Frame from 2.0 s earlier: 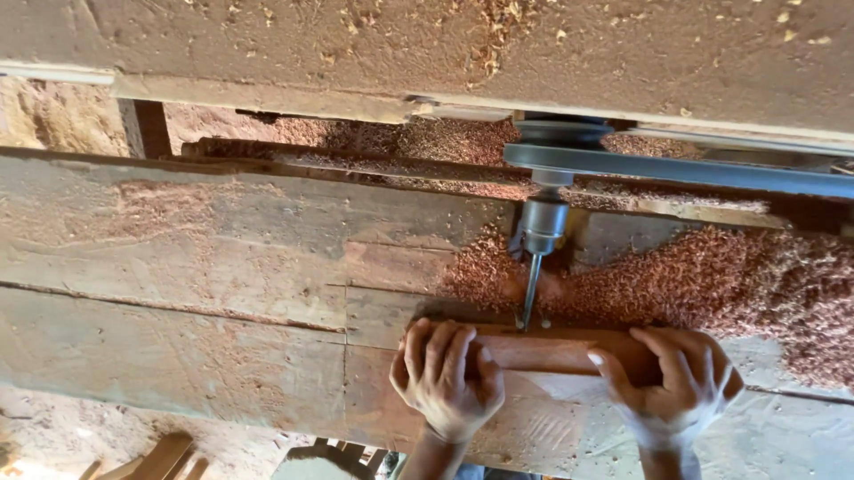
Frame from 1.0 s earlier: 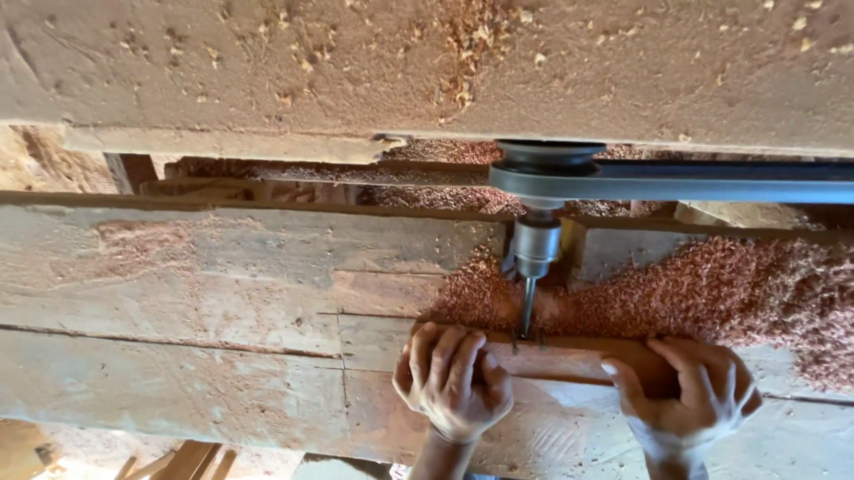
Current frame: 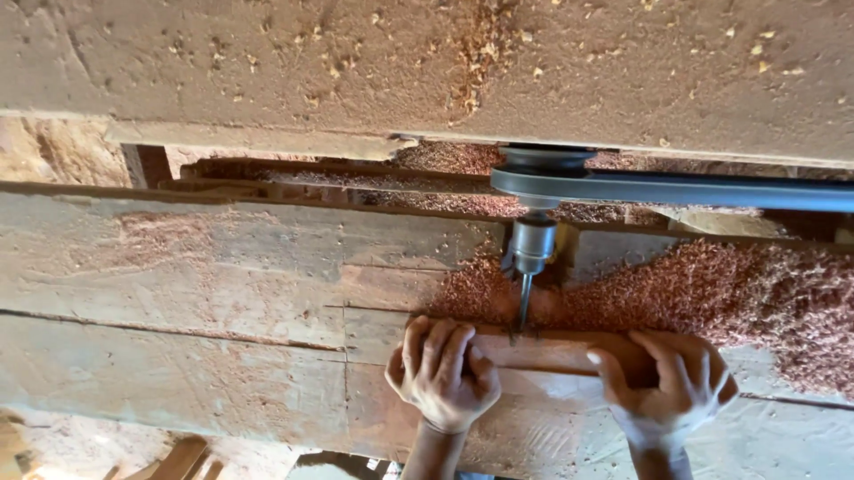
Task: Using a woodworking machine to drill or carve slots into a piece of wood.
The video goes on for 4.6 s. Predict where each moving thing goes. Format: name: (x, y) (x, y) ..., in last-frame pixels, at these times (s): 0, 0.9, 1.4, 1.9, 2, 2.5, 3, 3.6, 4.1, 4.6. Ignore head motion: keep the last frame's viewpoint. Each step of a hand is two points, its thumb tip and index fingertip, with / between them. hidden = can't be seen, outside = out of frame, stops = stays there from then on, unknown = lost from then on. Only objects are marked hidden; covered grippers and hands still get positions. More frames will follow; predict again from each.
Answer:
reddish-brown wooden block: (552, 356) (548, 361) (546, 364) (537, 367) (537, 368) (540, 363) (538, 360) stops
left hand: (470, 345)/(474, 328) (470, 348)/(469, 328) (474, 352)/(467, 328) (476, 364)/(465, 339) (476, 358)/(464, 338) (477, 353)/(464, 333) (477, 350)/(464, 331) (472, 349)/(458, 331) stops
right hand: (599, 346)/(640, 339) (605, 346)/(639, 343) (598, 353)/(633, 347) (579, 357)/(610, 354) (580, 358)/(613, 353) (578, 354)/(615, 347) stops

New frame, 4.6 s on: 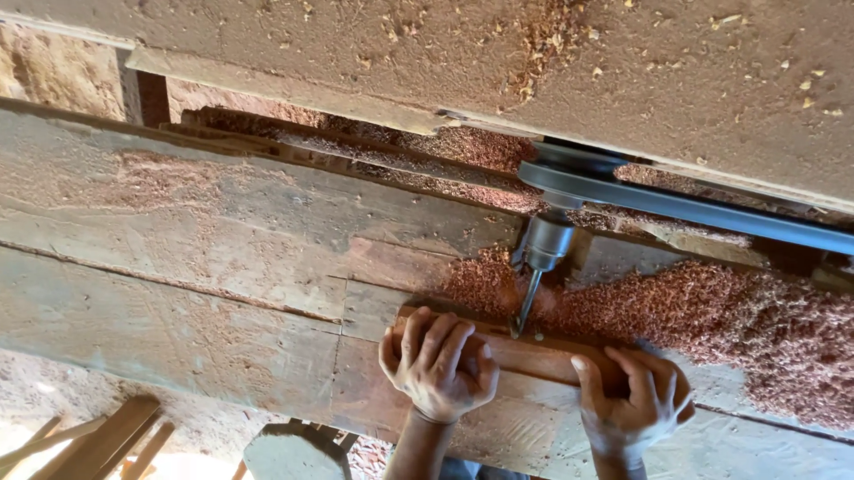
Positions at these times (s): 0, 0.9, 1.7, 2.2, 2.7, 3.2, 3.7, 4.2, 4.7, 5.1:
reddish-brown wooden block: (536, 361) (537, 361) (538, 359) (540, 356) (544, 364) (546, 381) (553, 367) (555, 366) (554, 372) (557, 374)
left hand: (481, 345)/(472, 322) (481, 340)/(477, 322) (483, 340)/(479, 319) (484, 338)/(480, 316) (486, 348)/(478, 324) (488, 378)/(478, 352) (492, 351)/(486, 330) (496, 348)/(489, 325) (493, 360)/(487, 339) (494, 359)/(488, 340)
right hand: (581, 354)/(609, 359) (583, 355)/(614, 361) (584, 357)/(612, 361) (585, 354)/(615, 359) (584, 351)/(616, 354) (585, 364)/(620, 363) (590, 358)/(625, 361) stops

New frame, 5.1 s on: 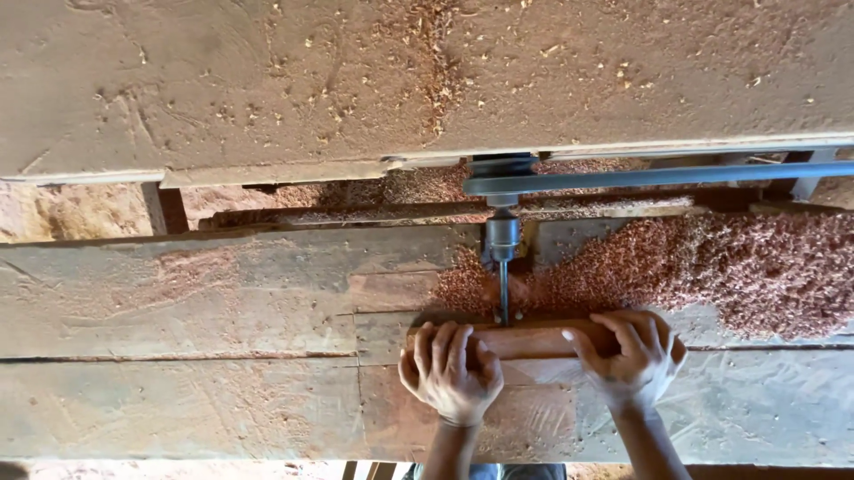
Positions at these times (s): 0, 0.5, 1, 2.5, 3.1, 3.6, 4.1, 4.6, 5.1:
reddish-brown wooden block: (536, 344) (534, 338) (533, 335) (525, 338) (522, 338) stops
left hand: (476, 342)/(469, 328) (473, 331)/(470, 319) (472, 331)/(468, 318) (466, 335)/(459, 319) stops
right hand: (570, 326)/(599, 320) (567, 320)/(599, 315) (570, 317)/(598, 313) (557, 323)/(587, 321) (553, 326)/(585, 323) (555, 329)/(588, 323) (557, 324)/(589, 318) (554, 331)/(584, 324) (552, 330)/(582, 323)

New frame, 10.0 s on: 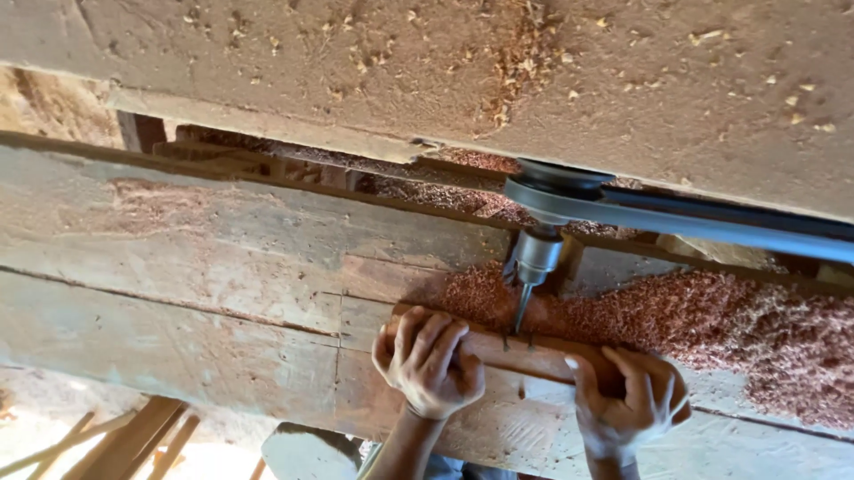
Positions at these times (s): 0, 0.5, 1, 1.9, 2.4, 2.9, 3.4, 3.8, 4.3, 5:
left hand: (459, 343)/(468, 325) (454, 343)/(459, 329) (457, 343)/(463, 325) (460, 343)/(464, 323) (456, 345)/(462, 323) (458, 343)/(463, 322) (454, 342)/(463, 324) (455, 348)/(458, 326) (445, 349)/(452, 332) (459, 355)/(440, 329)

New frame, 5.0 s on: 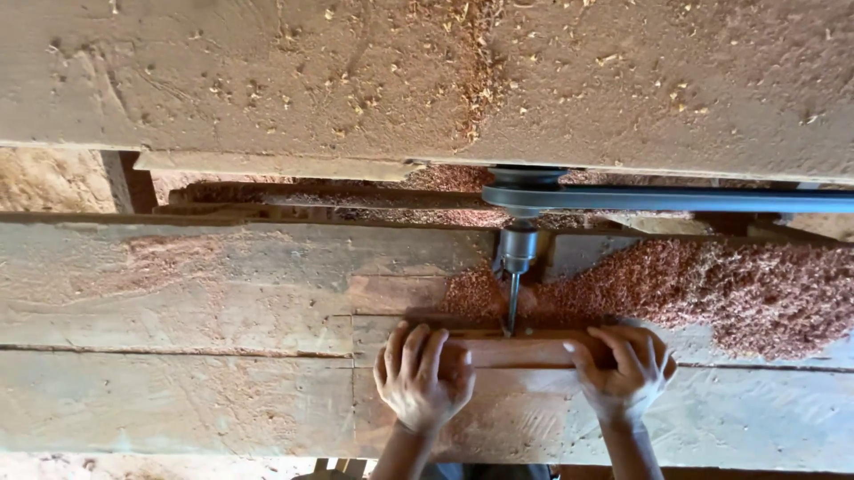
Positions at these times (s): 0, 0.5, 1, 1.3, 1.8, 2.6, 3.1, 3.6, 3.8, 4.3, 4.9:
reddish-brown wooden block: (523, 353) (524, 347) (533, 343) (541, 342) (530, 348) (529, 355) (533, 351) (518, 359) (516, 378) (502, 377) (495, 368)
left hand: (464, 351)/(443, 332) (464, 334)/(449, 318) (475, 341)/(455, 324) (478, 342)/(458, 323) (469, 358)/(444, 334) (464, 355)/(445, 331) (471, 344)/(452, 320) (454, 356)/(436, 330) (450, 382)/(428, 355) (466, 401)/(422, 348) (459, 388)/(421, 338)
right hand: (570, 340)/(596, 334) (577, 330)/(599, 329) (579, 318)/(600, 320) (582, 314)/(602, 312) (575, 319)/(596, 318) (585, 330)/(605, 328) (590, 349)/(612, 330) (581, 346)/(597, 334) (572, 377)/(621, 348) (569, 372)/(581, 360) (565, 351)/(578, 349)

